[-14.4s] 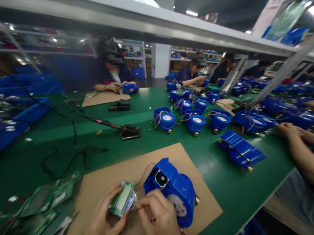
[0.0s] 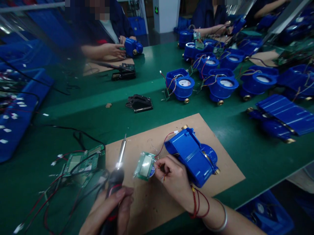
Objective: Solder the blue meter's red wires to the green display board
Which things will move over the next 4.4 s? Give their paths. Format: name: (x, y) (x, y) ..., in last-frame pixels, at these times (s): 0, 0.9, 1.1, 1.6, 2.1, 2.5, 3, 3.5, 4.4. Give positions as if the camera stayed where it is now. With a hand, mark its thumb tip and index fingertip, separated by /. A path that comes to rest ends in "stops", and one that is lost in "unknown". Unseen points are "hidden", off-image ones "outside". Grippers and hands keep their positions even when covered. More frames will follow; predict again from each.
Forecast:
black and red soldering iron: (116, 183) (135, 180) (146, 178) (151, 176) (151, 176) (145, 174) (142, 171) stops
green display circuit board: (145, 166) (148, 164) (153, 164) (144, 157) (145, 157) (155, 162) (152, 159) stops
left hand: (129, 193)/(133, 184) (145, 175)/(145, 164) (152, 175)/(155, 163) (151, 172)/(158, 159) (153, 173)/(161, 161) (153, 173)/(155, 160) (151, 166)/(151, 155) (148, 168)/(147, 155) (149, 169)/(149, 158)
right hand: (159, 168)/(156, 168) (166, 171)/(157, 161) (164, 170)/(162, 160) (163, 171)/(162, 172) (163, 171)/(162, 172) (163, 175)/(161, 174) (165, 170)/(160, 167) (166, 170)/(162, 165) (162, 173)/(154, 170)

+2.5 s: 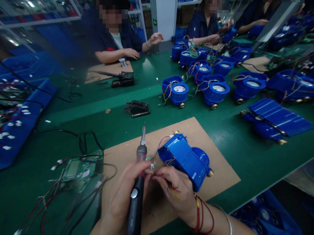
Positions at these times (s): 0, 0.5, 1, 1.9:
left hand: (148, 175)/(148, 163) (146, 169)/(146, 158) (143, 171)/(142, 159) (144, 172)/(144, 161)
right hand: (157, 177)/(155, 176) (159, 173)/(154, 169) (160, 173)/(156, 168) (157, 175)/(149, 173)

